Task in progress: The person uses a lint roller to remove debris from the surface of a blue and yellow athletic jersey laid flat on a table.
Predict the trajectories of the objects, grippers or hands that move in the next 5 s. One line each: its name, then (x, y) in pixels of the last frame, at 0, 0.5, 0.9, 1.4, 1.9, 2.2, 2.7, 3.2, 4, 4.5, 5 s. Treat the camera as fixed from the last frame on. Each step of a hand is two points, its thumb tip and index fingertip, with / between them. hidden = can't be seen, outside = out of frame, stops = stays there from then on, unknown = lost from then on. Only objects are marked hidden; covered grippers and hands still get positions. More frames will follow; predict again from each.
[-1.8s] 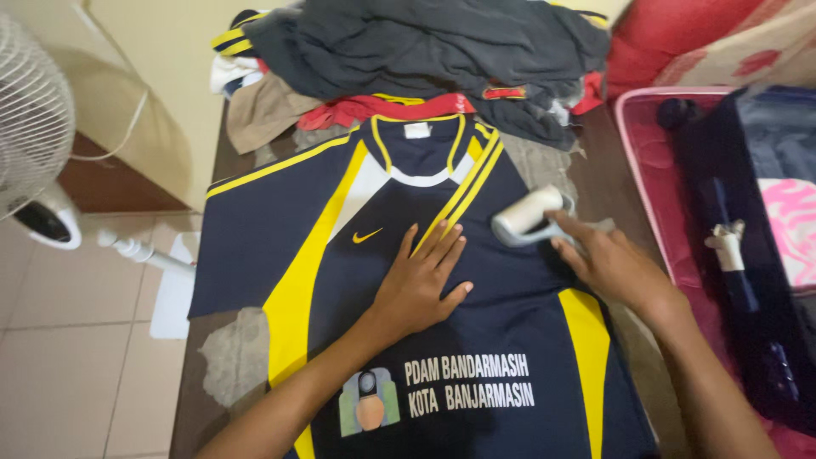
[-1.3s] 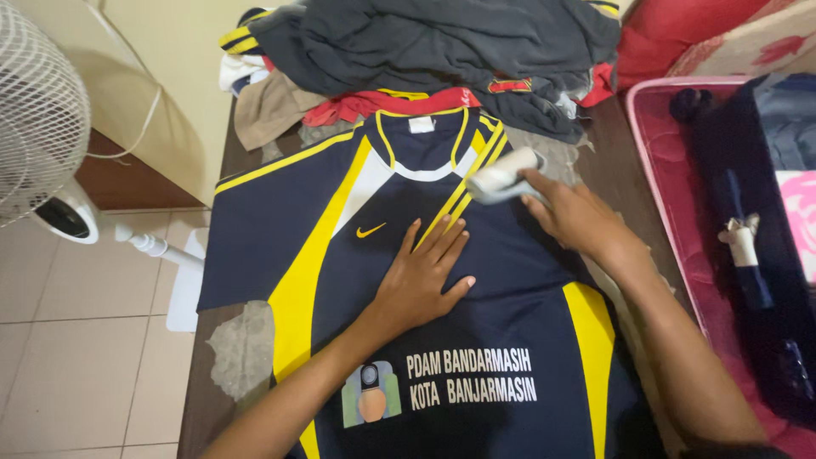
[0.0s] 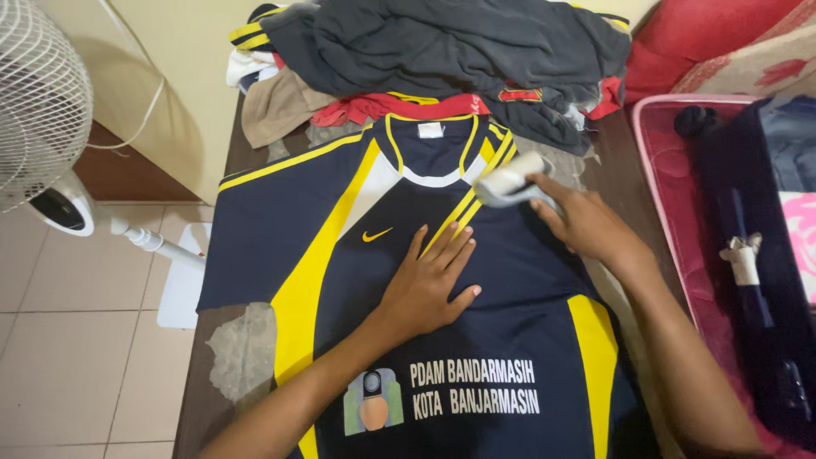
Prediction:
lint roller with grey handle: (519, 187) (508, 158) (551, 225) (552, 214) (528, 187) (550, 211) (532, 190) (596, 274) (597, 281) (551, 212) (590, 273)
left hand: (476, 293)/(470, 242) (477, 293)/(470, 244) (484, 311)/(478, 248) (486, 316)/(502, 287) stops
right hand: (537, 204)/(535, 176) (520, 171)/(522, 136) (570, 243)/(574, 207) (570, 234)/(568, 200) (545, 205)/(544, 175) (569, 235)/(569, 202) (549, 208)/(549, 176) (615, 301)/(618, 259) (615, 311)/(620, 269) (565, 235)/(569, 202) (608, 304)/(610, 260)

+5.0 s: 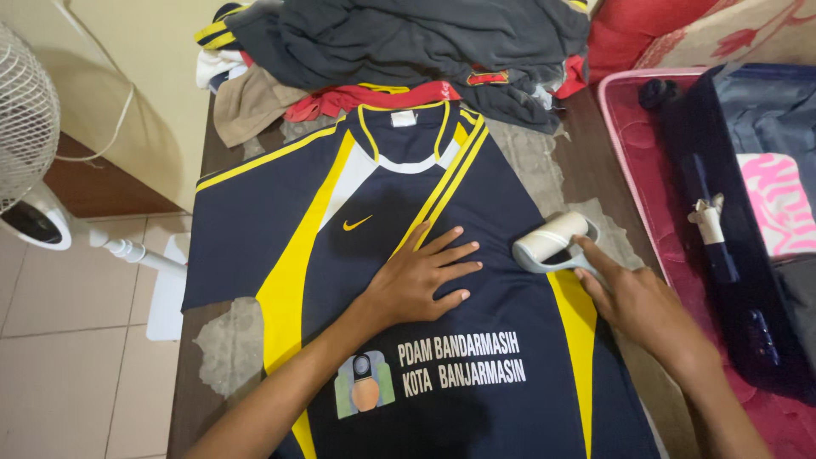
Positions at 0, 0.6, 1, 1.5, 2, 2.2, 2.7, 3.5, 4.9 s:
lint roller with grey handle: (561, 249) (515, 199) (535, 241) (496, 227) (481, 221) (473, 217) (501, 233) (559, 189) (553, 172)
navy and yellow jersey: (418, 287) (418, 287) (418, 287) (418, 287) (418, 287) (418, 287) (418, 287) (418, 287) (393, 258)
left hand: (465, 298)/(477, 270) (452, 294)/(457, 270) (455, 278)/(449, 273) (445, 273)/(425, 283) (447, 276)/(428, 284) (447, 275)/(426, 283) (446, 274)/(428, 282) (443, 264)/(427, 271) (171, 281)/(175, 273)
right hand: (579, 277)/(579, 235) (528, 223)/(529, 190) (555, 262)/(542, 220) (519, 243)/(498, 211) (508, 241)/(482, 203) (497, 238)/(479, 203) (518, 256)/(502, 215) (569, 215)/(574, 178) (182, 202)/(172, 183)

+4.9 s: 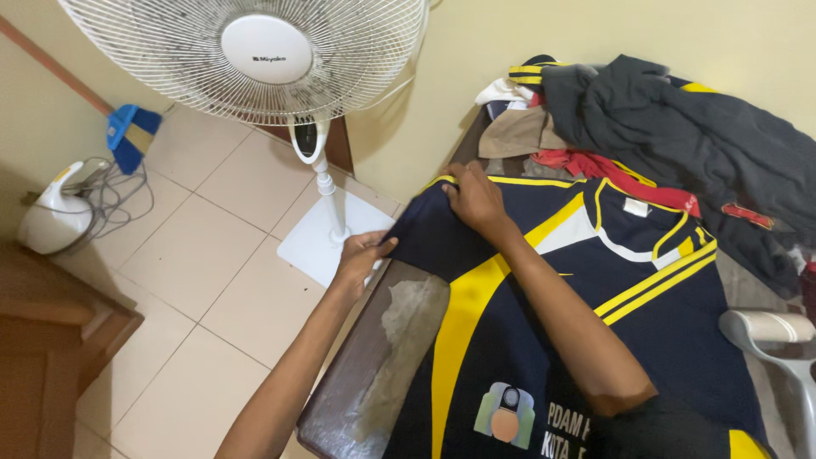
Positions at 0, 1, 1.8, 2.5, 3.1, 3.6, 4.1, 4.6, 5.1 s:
navy and yellow jersey: (580, 342) (600, 364) (600, 369) (603, 377) stops
left hand: (396, 240)/(396, 235) (522, 316)/(549, 317) (525, 318)/(545, 318) (568, 371)/(578, 371) outside outside outside (547, 248)/(539, 236) (548, 259)/(540, 237)
right hand: (446, 190)/(448, 173) (520, 241)/(513, 217) (530, 246)/(532, 236) (674, 343)/(677, 322) (742, 234)/(736, 233) (750, 221)/(745, 219) (598, 227)/(606, 232) (590, 227)/(603, 239) (589, 229)/(604, 244)

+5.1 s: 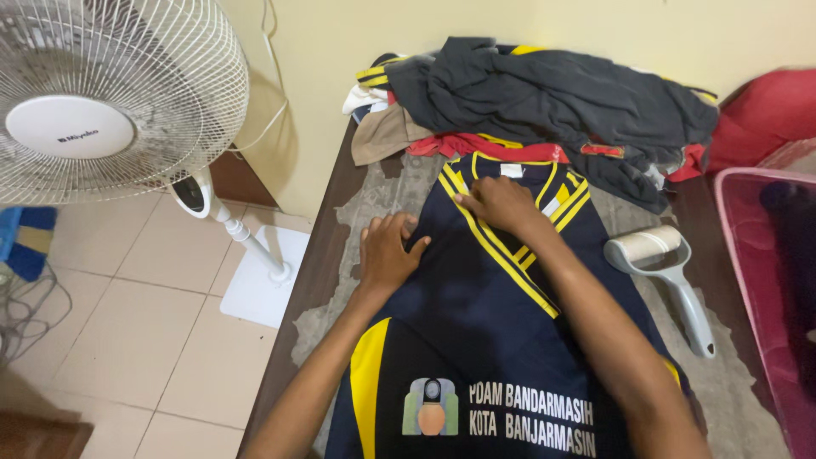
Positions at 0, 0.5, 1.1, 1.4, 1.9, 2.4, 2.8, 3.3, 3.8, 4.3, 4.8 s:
lint roller with grey handle: (659, 268) (659, 268) (659, 268) (659, 268) (659, 268) (659, 268) (659, 268) (638, 250) (502, 270) (529, 307) (534, 308)
left hand: (427, 240)/(412, 222) (428, 243)/(426, 229) (429, 246)/(427, 232) (436, 257)/(432, 238) (471, 326)/(452, 265) (476, 340)/(456, 269) (475, 339)/(455, 269) (472, 340)/(453, 270) (475, 337)/(448, 271) (466, 327)/(447, 271) (412, 266)/(417, 243)
right hand: (455, 199)/(477, 207) (523, 289)/(545, 284) (543, 313)/(556, 301) (477, 296)/(471, 249) (466, 270)/(468, 226) (466, 262)/(470, 218) (582, 276)/(601, 232) (650, 269)/(655, 227) (509, 284)/(506, 256) (543, 320)/(525, 284) (553, 327)/(533, 289)

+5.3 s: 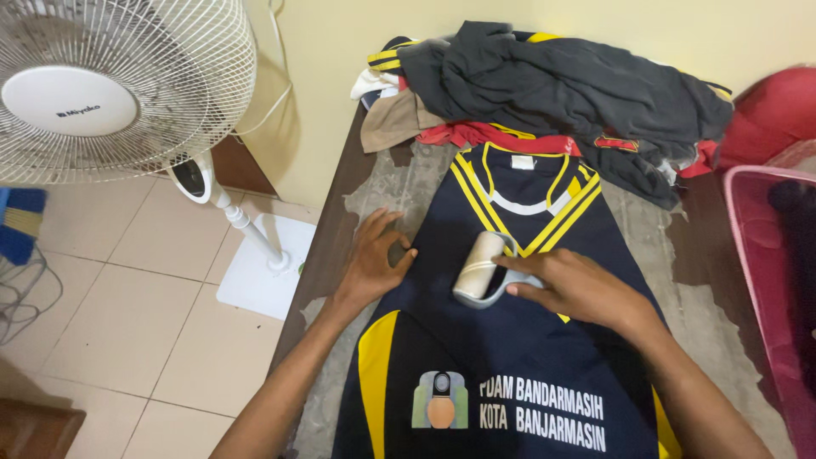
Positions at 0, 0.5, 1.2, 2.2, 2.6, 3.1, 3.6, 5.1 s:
lint roller with grey handle: (492, 273) (442, 192) (443, 191) (415, 182) (452, 184) (432, 172) (422, 179) (442, 184)
left hand: (413, 255)/(404, 247) (411, 255)/(404, 249) (410, 253)/(403, 248) (409, 255)/(401, 244) (410, 258)/(421, 234) stops
right hand: (510, 291)/(494, 256) (460, 213)/(457, 190) (466, 217)/(463, 193) (443, 203)/(438, 173) (481, 203)/(476, 175) (452, 192)/(447, 168) (444, 197)/(434, 165) (451, 199)/(437, 172)

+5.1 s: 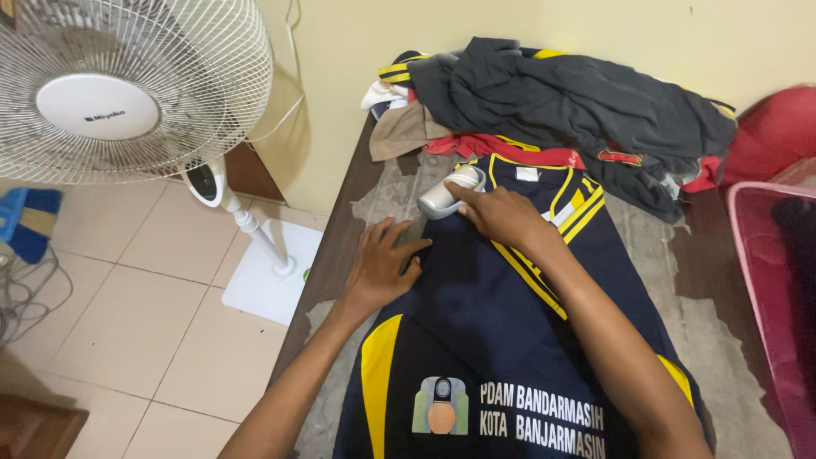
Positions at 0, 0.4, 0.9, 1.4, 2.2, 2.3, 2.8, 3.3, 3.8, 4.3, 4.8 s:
lint roller with grey handle: (456, 195) (487, 214) (458, 195) (505, 266) (494, 256) (485, 248) (463, 269) (472, 278) (476, 281) (478, 283) (466, 279)
left hand: (417, 266)/(427, 243) (418, 267)/(427, 242) (417, 264)/(426, 240) (416, 265)/(425, 241) (416, 262)/(423, 238) (417, 263)/(425, 240) (416, 265)/(424, 241) (415, 264)/(424, 240) (413, 264)/(422, 240) (415, 263)/(424, 240) (411, 260)/(411, 229)
right hand: (461, 211)/(447, 184) (495, 231)/(480, 200) (462, 210)/(449, 180) (516, 289)/(496, 252) (508, 279)/(492, 229) (498, 271)/(484, 221) (475, 294)/(464, 236) (486, 303)/(473, 248) (493, 308)/(477, 255) (495, 311)/(483, 255) (481, 310)/(476, 242)

